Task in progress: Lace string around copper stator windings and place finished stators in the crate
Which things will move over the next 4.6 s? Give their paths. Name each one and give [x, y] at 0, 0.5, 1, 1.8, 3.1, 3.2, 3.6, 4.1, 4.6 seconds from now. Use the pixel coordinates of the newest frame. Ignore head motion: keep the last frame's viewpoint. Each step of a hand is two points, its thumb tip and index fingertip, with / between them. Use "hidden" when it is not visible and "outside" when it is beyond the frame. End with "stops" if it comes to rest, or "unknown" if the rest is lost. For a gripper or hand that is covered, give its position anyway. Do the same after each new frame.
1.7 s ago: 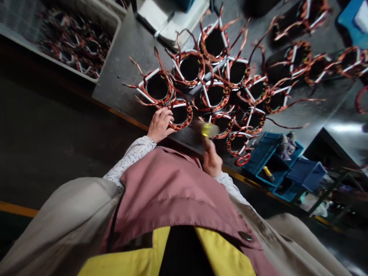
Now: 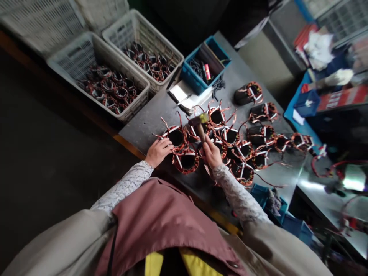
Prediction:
wooden-handled mallet with yellowish head: hidden [210, 133] [200, 142] [186, 156] [215, 122] [216, 120] [225, 142] [211, 151] [234, 131]
left hand: [171, 151]/[174, 149] [167, 144]/[175, 142] [172, 132]/[176, 123] [165, 147]/[169, 133] [190, 145]/[191, 135] unknown

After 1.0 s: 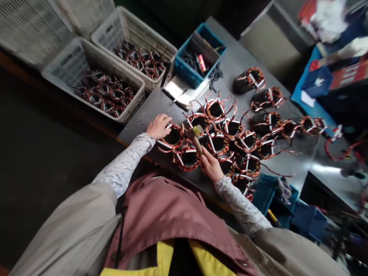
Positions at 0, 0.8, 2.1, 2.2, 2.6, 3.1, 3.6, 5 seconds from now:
wooden-handled mallet with yellowish head: [198, 139] [185, 154] [213, 115] [213, 113] [224, 136] [211, 147] [233, 123] hidden
left hand: [169, 130]/[173, 121] [163, 146]/[166, 132] [189, 142]/[189, 131] unknown

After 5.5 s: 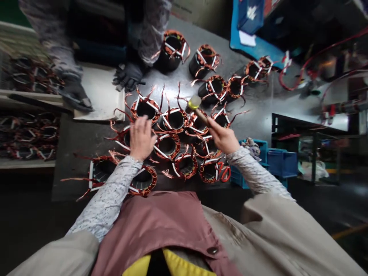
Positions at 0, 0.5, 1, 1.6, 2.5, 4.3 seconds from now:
wooden-handled mallet with yellowish head: [201, 114] [205, 111] [202, 126] [220, 127] [232, 170] [226, 163]
left hand: [158, 134]/[154, 119] [173, 123]/[176, 119] [172, 130]/[170, 115] [171, 128]/[170, 114] unknown
right hand: [208, 130]/[205, 118] [209, 127]/[206, 116] [208, 137]/[204, 126] [226, 137]/[225, 128] [231, 182]/[231, 176] [259, 151]/[261, 153]

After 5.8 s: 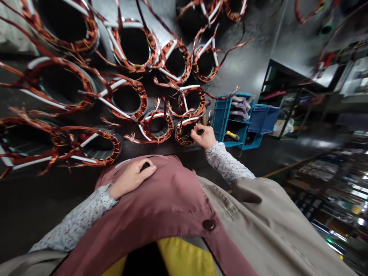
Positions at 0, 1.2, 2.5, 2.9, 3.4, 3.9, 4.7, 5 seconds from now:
black marker pen: [200, 132] [233, 45] [193, 50] [182, 55] [147, 35] outside [114, 80] [134, 90]
black marker cap: [145, 166] [135, 159] [131, 155] [126, 157] [119, 161] [114, 163] [114, 171] [114, 175]
left hand: [156, 166]/[150, 173] [145, 157]/[142, 166] [140, 152]/[139, 162] [133, 154]/[135, 162] [126, 156]/[131, 163] [118, 159]/[126, 165] [117, 168]/[125, 173] [117, 172]/[125, 177]
right hand: [192, 130]/[196, 136] [222, 48]/[223, 57] [182, 52]/[186, 58] [177, 59]/[181, 62] [138, 43]/[143, 46] outside [105, 87]/[116, 88] [125, 95]/[133, 95]

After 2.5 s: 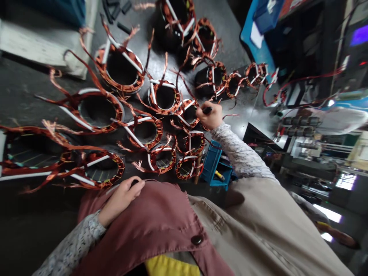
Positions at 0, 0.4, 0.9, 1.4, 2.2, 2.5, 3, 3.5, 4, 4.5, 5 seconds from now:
black marker pen: [206, 110] [197, 110] [178, 93] [140, 48] [150, 121] [156, 126] [162, 120] [198, 162] [176, 159] [183, 194] [144, 177]
black marker cap: [135, 182] [128, 183] [121, 187] [115, 188] [110, 197] [109, 202] [104, 205] [117, 198] [116, 198] [111, 198] [103, 201]
left hand: [145, 181]/[139, 191] [139, 182]/[135, 190] [131, 184]/[130, 191] [123, 186]/[124, 191] [117, 195]/[120, 200] [116, 200]/[119, 205] [115, 202]/[112, 212] [128, 196]/[122, 204] [126, 196]/[122, 205] [121, 197]/[120, 202] [111, 199]/[115, 202]
right hand: [198, 109]/[200, 113] [193, 111]/[195, 114] [169, 94]/[172, 97] [126, 53]/[135, 60] [139, 122]/[148, 125] [147, 127]/[153, 128] [145, 123]/[156, 125] [183, 157]/[189, 164] [168, 158]/[173, 162] [169, 187]/[174, 195] [127, 173]/[137, 178]

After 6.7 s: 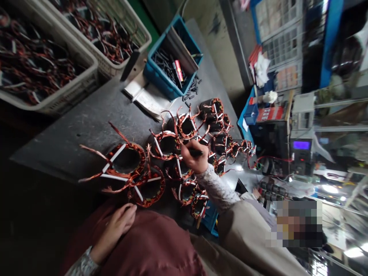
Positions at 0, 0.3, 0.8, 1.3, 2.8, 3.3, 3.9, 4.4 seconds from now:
black marker pen: [193, 152] [171, 162] [126, 160] [267, 200] [253, 161] [240, 157] [248, 144] [236, 141]
right hand: [182, 145]/[187, 152] [159, 158]/[165, 164] [121, 160]/[127, 157] [265, 189]/[255, 189] [249, 157]/[249, 161] [236, 155]/[238, 158] [242, 141]/[243, 144] [233, 138]/[233, 140]

